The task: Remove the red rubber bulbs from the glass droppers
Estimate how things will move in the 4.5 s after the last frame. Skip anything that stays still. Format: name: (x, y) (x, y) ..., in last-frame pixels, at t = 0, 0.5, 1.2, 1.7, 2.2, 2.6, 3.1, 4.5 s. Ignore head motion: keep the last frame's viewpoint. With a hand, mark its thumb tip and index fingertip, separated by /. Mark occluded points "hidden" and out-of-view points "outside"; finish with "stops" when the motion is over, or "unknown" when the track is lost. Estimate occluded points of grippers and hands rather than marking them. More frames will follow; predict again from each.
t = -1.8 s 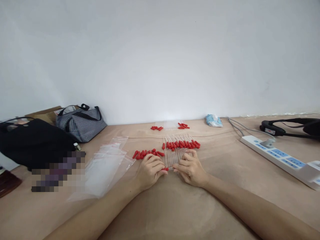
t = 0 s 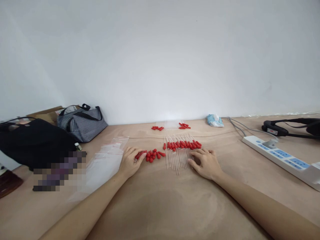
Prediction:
red rubber bulb: (199, 145) (199, 145) (195, 140) (181, 164) (179, 171) (186, 168) (193, 156) (193, 157)
glass dropper tube: (193, 138) (193, 138) (190, 136) (173, 167) (171, 171) (167, 168) (162, 153) (167, 161)
left hand: (145, 154)/(145, 153) (145, 154)/(146, 153) (145, 154)/(146, 153) (169, 170)/(171, 164) (170, 171)/(168, 176) (163, 169)/(164, 173) (157, 162)/(165, 152) (174, 177)/(171, 163)
right hand: (190, 159)/(189, 155) (193, 154)/(192, 154) (196, 139)/(197, 142) (186, 166)/(183, 165) (179, 172)/(180, 172) (189, 167)/(188, 169) (195, 158)/(193, 159) (190, 148)/(188, 146)

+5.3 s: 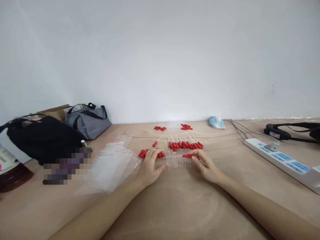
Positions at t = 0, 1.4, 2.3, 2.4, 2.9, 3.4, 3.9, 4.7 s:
red rubber bulb: (188, 156) (180, 171) (201, 152) (200, 151) (193, 153) (193, 153) hidden hidden
glass dropper tube: (176, 157) (172, 171) (167, 153) (168, 154) (166, 160) (166, 160) hidden hidden
red rubber bulb: (154, 144) (154, 144) (154, 144) (154, 144) (158, 150) (161, 157) (165, 165) (168, 169)
glass dropper tube: (159, 138) (159, 138) (159, 138) (159, 138) (164, 146) (169, 155) (174, 164) (175, 169)
left hand: (167, 164)/(165, 153) (168, 169)/(167, 174) (163, 158)/(169, 154) (165, 159)/(171, 154) (160, 146)/(160, 144) (155, 139)/(153, 139) (166, 167)/(165, 168) (168, 170)/(163, 176)
right hand: (193, 157)/(189, 156) (182, 172)/(182, 174) (198, 153)/(198, 153) (198, 153)/(197, 154) (196, 152)/(194, 154) (197, 152)/(195, 154) (181, 166)/(178, 159) (181, 170)/(179, 172)

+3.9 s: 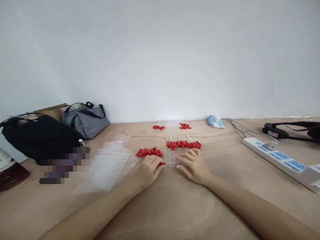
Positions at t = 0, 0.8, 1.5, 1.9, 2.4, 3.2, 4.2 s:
red rubber bulb: (162, 164) (165, 168) (145, 144) (143, 150) hidden hidden hidden
glass dropper tube: (172, 163) (173, 168) (181, 153) (179, 156) hidden hidden hidden
red rubber bulb: hidden hidden hidden hidden hidden (164, 159) (169, 168)
glass dropper tube: hidden hidden hidden hidden hidden (173, 157) (175, 167)
left hand: (164, 166)/(163, 167) (166, 169)/(161, 175) (144, 148)/(146, 142) (148, 150)/(145, 145) (162, 142)/(160, 145) (165, 160)/(164, 162) (169, 168)/(171, 168)
right hand: (179, 165)/(175, 158) (179, 169)/(177, 171) (182, 156)/(180, 155) (175, 163)/(175, 154) (179, 159)/(178, 158) (180, 166)/(180, 148) (179, 168)/(176, 167)

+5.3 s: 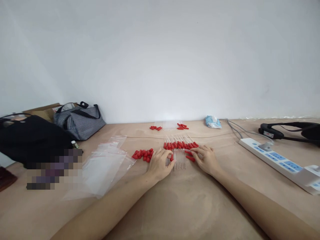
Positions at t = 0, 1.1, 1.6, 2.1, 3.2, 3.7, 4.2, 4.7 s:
red rubber bulb: (171, 157) (173, 154) (190, 145) (190, 155) hidden hidden hidden hidden
glass dropper tube: (186, 153) (183, 159) (184, 160) (184, 160) hidden hidden hidden hidden
red rubber bulb: hidden hidden hidden (196, 145) (191, 146) (172, 165) (171, 171) (189, 155)
glass dropper tube: hidden hidden hidden (190, 139) (187, 140) (165, 166) (166, 171) (155, 160)
left hand: (174, 160)/(173, 157) (170, 158)/(170, 158) (175, 180)/(176, 162) (176, 176)/(176, 150) (165, 172)/(167, 154) (163, 165)/(163, 167) (162, 168)/(163, 173) (150, 162)/(155, 159)
right hand: (193, 152)/(190, 152) (176, 168)/(178, 158) (188, 148)/(189, 152) (191, 154)/(196, 158) (189, 148)/(186, 147) (176, 169)/(173, 163) (174, 173)/(172, 172) (191, 157)/(187, 154)

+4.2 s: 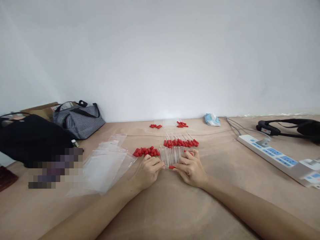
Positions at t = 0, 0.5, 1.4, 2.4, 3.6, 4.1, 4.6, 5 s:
red rubber bulb: (172, 167) (189, 151) (187, 152) hidden hidden hidden hidden hidden
glass dropper tube: (166, 167) (156, 157) (161, 157) hidden hidden hidden hidden hidden
red rubber bulb: (196, 143) (196, 143) (196, 143) (185, 140) (174, 166) (179, 163) (194, 146) (188, 150)
glass dropper tube: (190, 136) (190, 136) (190, 136) (182, 135) (168, 166) (166, 164) (160, 149) (162, 154)
left hand: (162, 165)/(163, 169) (151, 159)/(156, 156) (169, 168)/(169, 158) (163, 167)/(164, 159) (167, 166)/(166, 168) (161, 164)/(162, 166) (152, 157)/(160, 149) (161, 157)/(167, 152)
right hand: (174, 169)/(173, 168) (191, 154)/(187, 151) (191, 149)/(188, 151) (181, 139)/(182, 141) (175, 167)/(173, 166) (183, 162)/(182, 164) (194, 148)/(193, 147) (193, 148)/(191, 149)

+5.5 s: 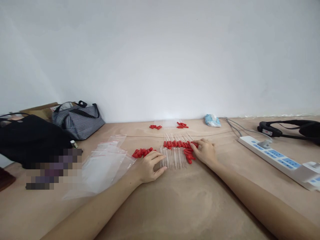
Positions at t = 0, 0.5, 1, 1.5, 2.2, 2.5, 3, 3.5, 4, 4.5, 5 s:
red rubber bulb: (195, 144) (193, 142) (177, 160) (174, 167) (177, 167) (190, 145) (196, 147) hidden hidden hidden hidden
glass dropper tube: (190, 137) (189, 137) (168, 161) (168, 167) (170, 167) (159, 150) (160, 155) (161, 158) hidden hidden hidden
glass dropper with red bulb: hidden hidden hidden hidden hidden hidden hidden (194, 142) (194, 142) (193, 139) (171, 161)
left hand: (165, 167)/(167, 158) (164, 166)/(168, 162) (163, 164)/(169, 157) (161, 165)/(169, 166) (158, 165)/(167, 166) (153, 157)/(159, 149) (159, 158)/(164, 153) (163, 163)/(164, 155) (161, 160)/(164, 156) (160, 159)/(163, 153) (163, 161)/(165, 158)
right hand: (192, 144)/(192, 143) (191, 140)/(191, 142) (180, 161)/(177, 160) (174, 167)/(175, 166) (181, 166)/(181, 168) (193, 149)/(189, 146) (195, 148)/(194, 149) (197, 149)/(197, 149) (197, 144)/(198, 145) (197, 143)/(195, 142) (179, 161)/(176, 160)

